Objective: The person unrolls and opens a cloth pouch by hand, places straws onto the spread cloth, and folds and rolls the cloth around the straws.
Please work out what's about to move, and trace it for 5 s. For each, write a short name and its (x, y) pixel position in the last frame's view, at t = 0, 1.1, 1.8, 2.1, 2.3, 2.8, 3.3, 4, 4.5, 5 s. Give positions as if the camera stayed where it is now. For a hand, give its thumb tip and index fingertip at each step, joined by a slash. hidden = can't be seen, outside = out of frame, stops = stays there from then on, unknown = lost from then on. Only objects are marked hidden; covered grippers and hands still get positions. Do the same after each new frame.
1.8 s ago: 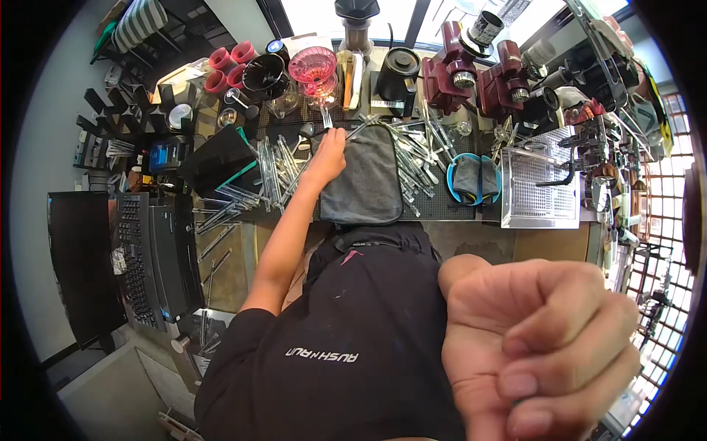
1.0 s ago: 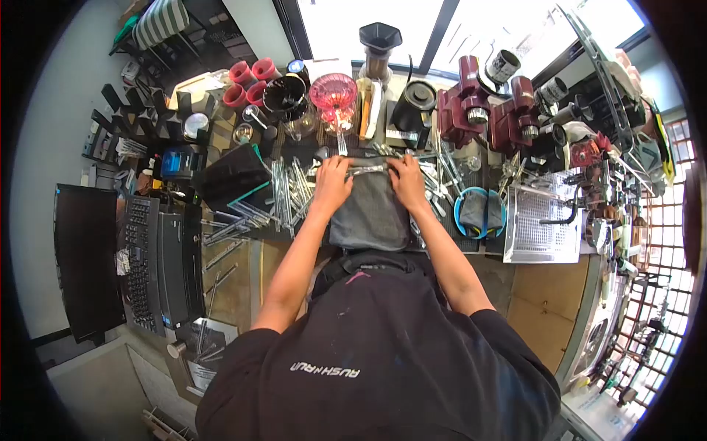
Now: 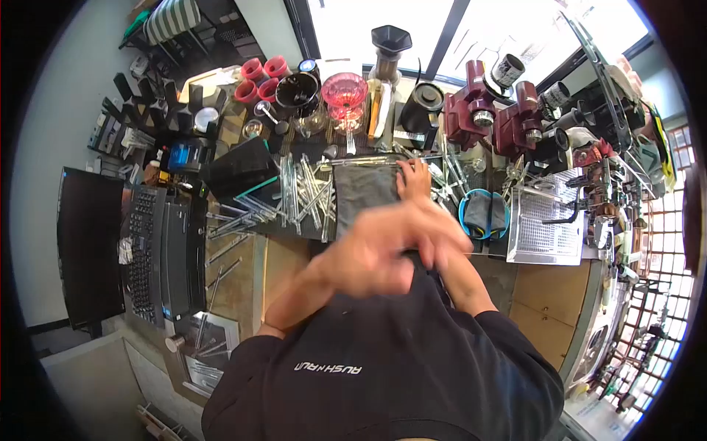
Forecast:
clear wrapped straw: (367, 164) (358, 164) (374, 228) (376, 232) (376, 236) (375, 236) hidden hidden hidden hidden
left hand: (409, 281)/(457, 245) outside (352, 236)/(355, 224) (352, 252)/(356, 230) (348, 253)/(353, 231) (342, 249)/(349, 237) (344, 230)/(344, 220) (346, 226)/(344, 213) (361, 234)/(361, 220) (355, 233)/(357, 225)
right hand: (399, 174)/(400, 162) (381, 159)/(381, 156) (401, 231)/(401, 228) (401, 239)/(400, 236) (402, 241)/(403, 238) (405, 252)/(404, 241) (406, 227)/(409, 217) (388, 236)/(390, 228) stops

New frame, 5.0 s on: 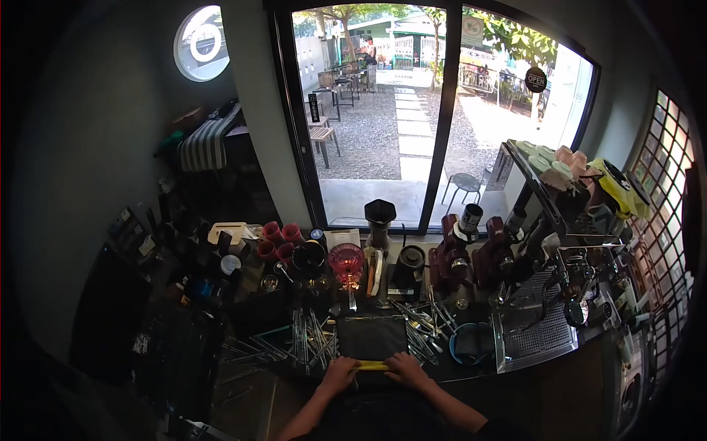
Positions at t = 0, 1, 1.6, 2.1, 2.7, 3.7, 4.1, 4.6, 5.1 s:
left hand: (357, 372)/(359, 365) (351, 374)/(351, 368) (344, 365)/(349, 362) (351, 368)/(352, 360) (345, 322)/(344, 313) (350, 323)/(348, 319) (351, 324)/(350, 317) (349, 330)/(351, 324) (348, 330)/(348, 324)
right hand: (387, 372)/(386, 364) (402, 369)/(401, 363) (408, 358)/(407, 356) (404, 361)/(404, 357) (387, 321)/(386, 318) (384, 321)/(380, 308) (383, 317)/(379, 309) (391, 322)/(386, 320) (392, 323)/(389, 316)

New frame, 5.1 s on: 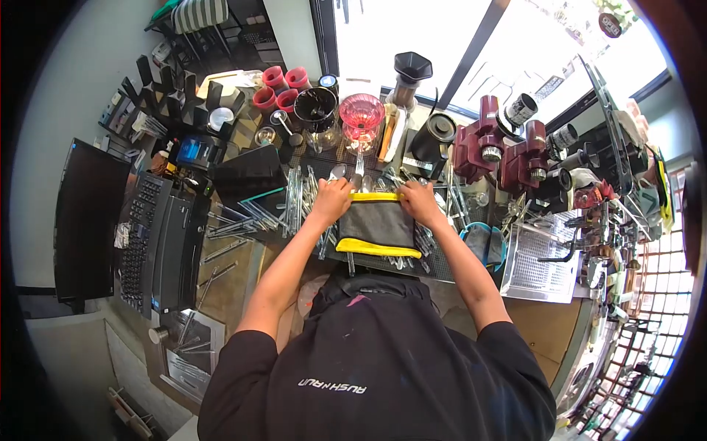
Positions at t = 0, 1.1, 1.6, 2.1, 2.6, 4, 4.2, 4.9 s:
grey and yellow cloth: (378, 224) (377, 233) (378, 235) (377, 237) (378, 240) (375, 243) stops
left hand: (352, 200)/(352, 193) (348, 206)/(345, 202) (347, 213)/(350, 205) (353, 212)/(351, 206) (352, 220)/(352, 213) (355, 264)/(356, 260) stops
right hand: (403, 200)/(401, 191) (405, 206)/(404, 200) (405, 216)/(406, 209) (402, 215)/(407, 213) (402, 226)/(403, 220) (398, 269)/(401, 263) (399, 269)/(402, 265) (394, 271)/(396, 264)

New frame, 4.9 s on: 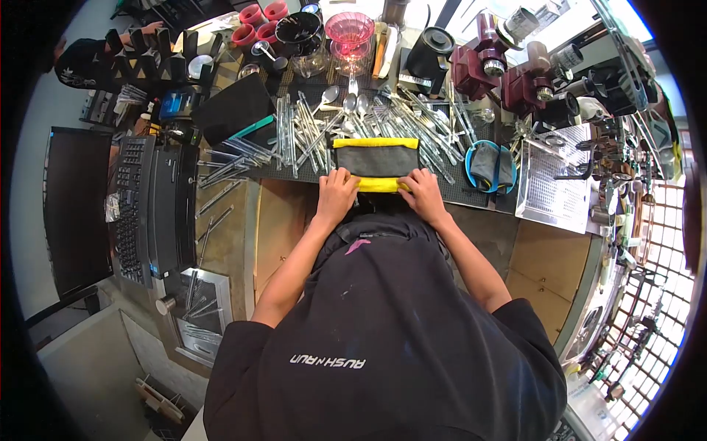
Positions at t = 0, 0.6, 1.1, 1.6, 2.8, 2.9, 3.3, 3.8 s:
left hand: (358, 190)/(358, 182) (356, 185)/(360, 177) (359, 180)/(360, 170) (357, 181)/(358, 173) (356, 169)/(356, 164) (355, 167)/(356, 162) (358, 181)/(358, 169) (354, 171)/(348, 169)
right hand: (401, 191)/(402, 183) (406, 183)/(402, 174) (411, 175)/(405, 170) (408, 180)/(406, 172) (411, 169)/(409, 160) (412, 166)/(412, 157) (417, 173)/(415, 164) (417, 168)/(423, 161)

